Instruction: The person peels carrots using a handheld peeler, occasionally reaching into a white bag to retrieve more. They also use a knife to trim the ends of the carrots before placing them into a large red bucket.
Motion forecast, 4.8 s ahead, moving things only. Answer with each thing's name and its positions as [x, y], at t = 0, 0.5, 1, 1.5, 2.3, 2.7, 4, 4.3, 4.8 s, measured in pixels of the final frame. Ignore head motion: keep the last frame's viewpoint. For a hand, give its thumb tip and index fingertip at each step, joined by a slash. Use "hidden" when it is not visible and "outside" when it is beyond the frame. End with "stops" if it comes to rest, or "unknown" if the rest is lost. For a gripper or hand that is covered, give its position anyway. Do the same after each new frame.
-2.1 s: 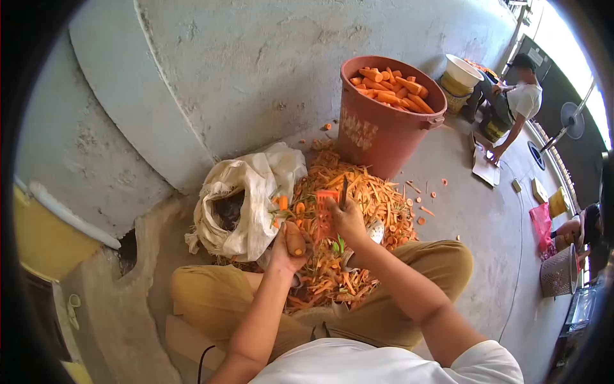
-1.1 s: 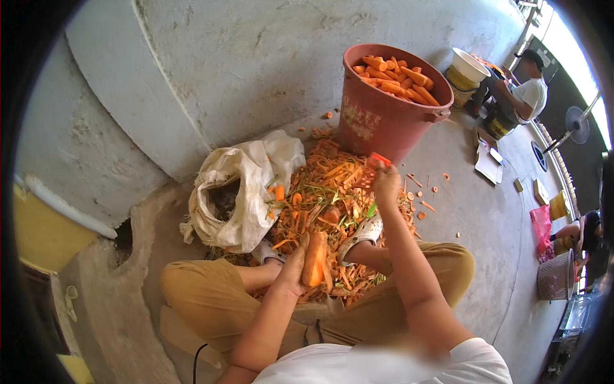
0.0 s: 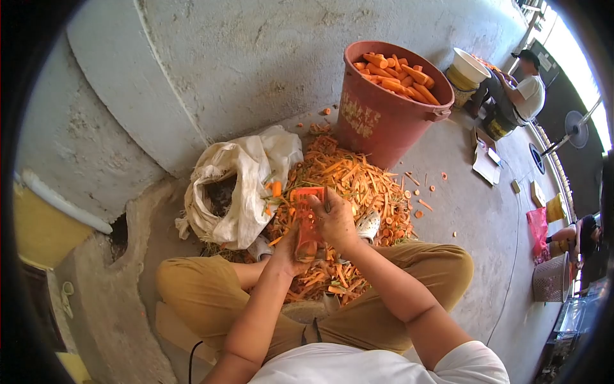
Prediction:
orange plastic grater-peeler: [308, 220] [314, 211] [313, 212] [339, 187] [323, 201] [313, 213] [361, 177] [310, 218] [356, 178]
small knife: [326, 200] [330, 196] [335, 193] hidden hidden [338, 193] [383, 163] [334, 199] [382, 165]
left hand: [296, 217]/[315, 221] [302, 216]/[321, 226] [296, 217]/[314, 220] [308, 234]/[325, 242] [302, 232]/[319, 234] [295, 225]/[313, 228] [303, 239]/[319, 244] [291, 222]/[310, 220] [296, 238]/[314, 240]
right hand: [311, 199]/[316, 203] [321, 185]/[326, 189] [317, 193]/[319, 196] [346, 171]/[343, 174] [331, 181]/[334, 186] [320, 190]/[319, 191] [365, 164]/[367, 167] [316, 196]/[316, 198] [364, 165]/[360, 166]

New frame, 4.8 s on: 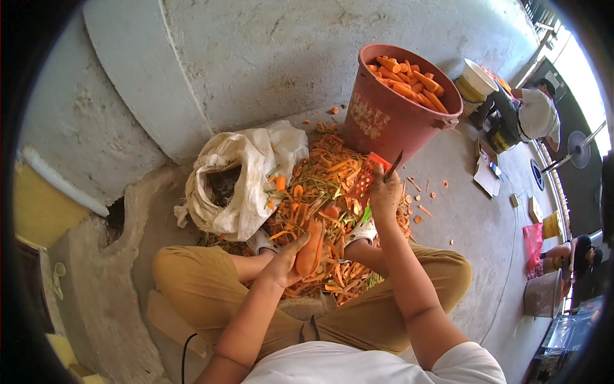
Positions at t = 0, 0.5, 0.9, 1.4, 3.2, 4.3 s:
short tapered carrot: [310, 249] [311, 249] [303, 239] [310, 258] [325, 244] [292, 225]
orange plastic grater-peeler: [367, 178] [325, 207] [334, 203] [378, 174] hidden [317, 250]
small knife: [393, 166] [348, 192] [362, 185] [407, 163] hidden hidden
left hand: [304, 233]/[321, 235] [305, 224]/[323, 229] [295, 218]/[315, 220] [301, 237]/[323, 252] [324, 251]/[332, 231] [302, 234]/[291, 219]
right hand: [376, 165]/[372, 166] [334, 188]/[336, 191] [341, 184]/[339, 188] [388, 162]/[383, 164] [316, 244]/[310, 237] [313, 234]/[316, 230]

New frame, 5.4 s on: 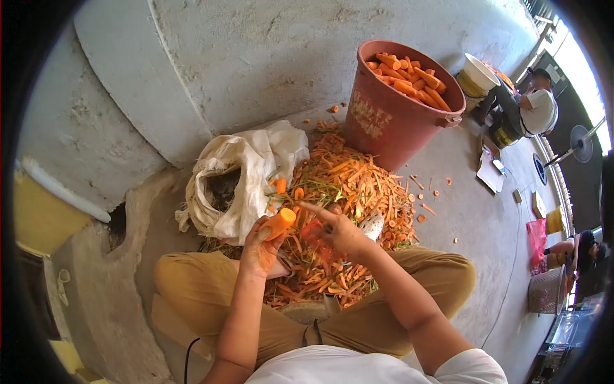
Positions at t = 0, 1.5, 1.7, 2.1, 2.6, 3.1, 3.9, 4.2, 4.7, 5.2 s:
orange plastic grater-peeler: [318, 240] [341, 255] [338, 239] [345, 212] [321, 208] [313, 208] [315, 216] [313, 213] [304, 203] [301, 205]
left hand: [266, 228]/[268, 218] [264, 82]/[264, 63] [218, 159]/[217, 156] [233, 193]/[232, 192] [213, 178]/[215, 179] [220, 184]/[219, 180] [227, 179]/[221, 173] [224, 174]/[221, 168] [228, 180]/[224, 172] [190, 188]/[184, 193]
right hand: [316, 234]/[307, 204] [336, 249]/[330, 238] [336, 229]/[330, 212] [348, 202]/[347, 189] [325, 199]/[321, 187] [316, 202]/[313, 197] [314, 209]/[315, 205] [314, 207]/[312, 202] [306, 198]/[305, 190] [303, 199]/[299, 185]

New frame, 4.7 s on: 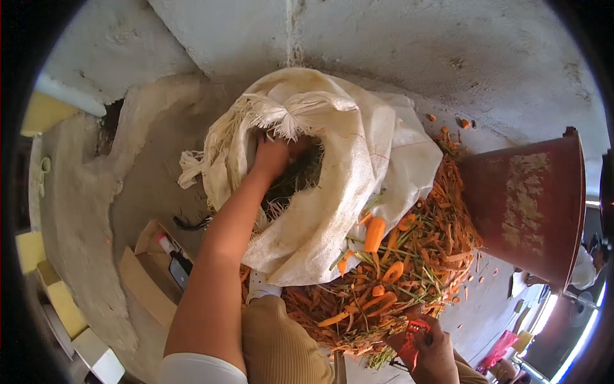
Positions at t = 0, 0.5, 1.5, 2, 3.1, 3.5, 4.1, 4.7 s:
large thick carrot: hidden [201, 256] hidden outside outside [416, 375] outside outside
orange plastic grater-peeler: [411, 343] outside outside outside outside outside outside outside
small knife: hidden hidden outside outside [455, 379] [479, 383] outside outside
left hand: [289, 155]/[287, 137] [207, 278]/[188, 261] unknown
right hand: [416, 336]/[422, 317] outside/[439, 377] outside outside outside/[442, 376] outside/[469, 381] outside/[505, 378] outside

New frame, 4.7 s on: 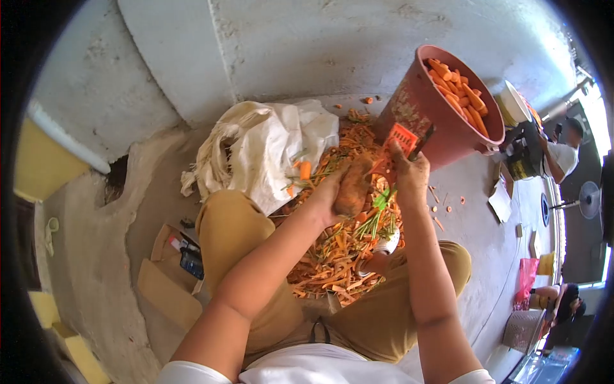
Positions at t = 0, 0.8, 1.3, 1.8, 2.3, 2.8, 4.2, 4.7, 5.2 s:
large thick carrot: [353, 187] [352, 206] [346, 194] [356, 211] [344, 210] [355, 212] [353, 218] [342, 217] [345, 202]
orange plastic grater-peeler: [393, 152] [383, 159] [383, 157] [407, 150] [362, 176] [419, 149] [410, 152] [357, 184] [399, 158]
small knife: [421, 143] [415, 151] [410, 156] [399, 162] [388, 168] [439, 150] [432, 152] [379, 183] [430, 153]
left hand: [349, 162]/[368, 169] [351, 174]/[369, 189] [341, 172]/[358, 179] [356, 183]/[370, 198] [339, 177]/[356, 183] [355, 183]/[369, 193] [356, 184]/[373, 199] [344, 176]/[361, 184] [346, 172]/[365, 185]
right hand: [393, 142]/[392, 147] [392, 145]/[394, 154] [387, 148]/[381, 152] [412, 137]/[410, 146] [365, 161]/[371, 169] [426, 138]/[420, 145] [416, 139]/[416, 146] [360, 171]/[369, 179] [407, 148]/[406, 153]

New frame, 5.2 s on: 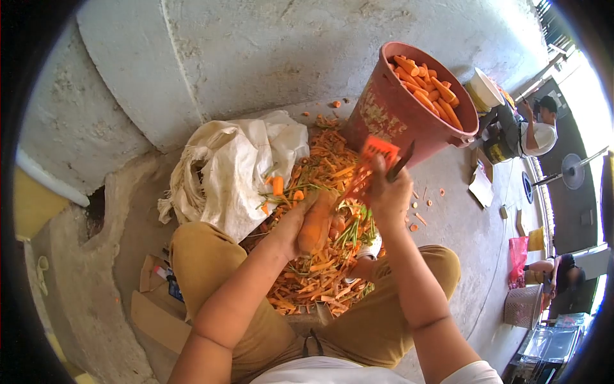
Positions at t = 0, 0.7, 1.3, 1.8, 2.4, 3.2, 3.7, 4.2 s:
large thick carrot: [317, 223] [319, 226] [327, 233] [314, 238] [314, 220] [323, 227] [315, 211] [314, 206]
orange plastic grater-peeler: [368, 170] [378, 162] [392, 159] [327, 205] [371, 170] [359, 173] [367, 176] [337, 228]
small knife: [401, 161] [405, 156] [411, 160] [352, 203] [392, 161] [381, 174] [358, 192] [338, 208]
left hand: [314, 192]/[336, 201] [319, 197]/[337, 210] [322, 204]/[341, 217] [312, 192]/[332, 201] [313, 193]/[328, 208] [319, 197]/[339, 213] [327, 234]/[312, 200] [320, 222]/[315, 194]
right hand: [375, 159]/[375, 164] [386, 150]/[383, 158] [395, 149]/[394, 157] [337, 189]/[343, 192] [376, 157]/[375, 165] [369, 162]/[369, 169] [372, 165]/[372, 171] [335, 219]/[340, 222]

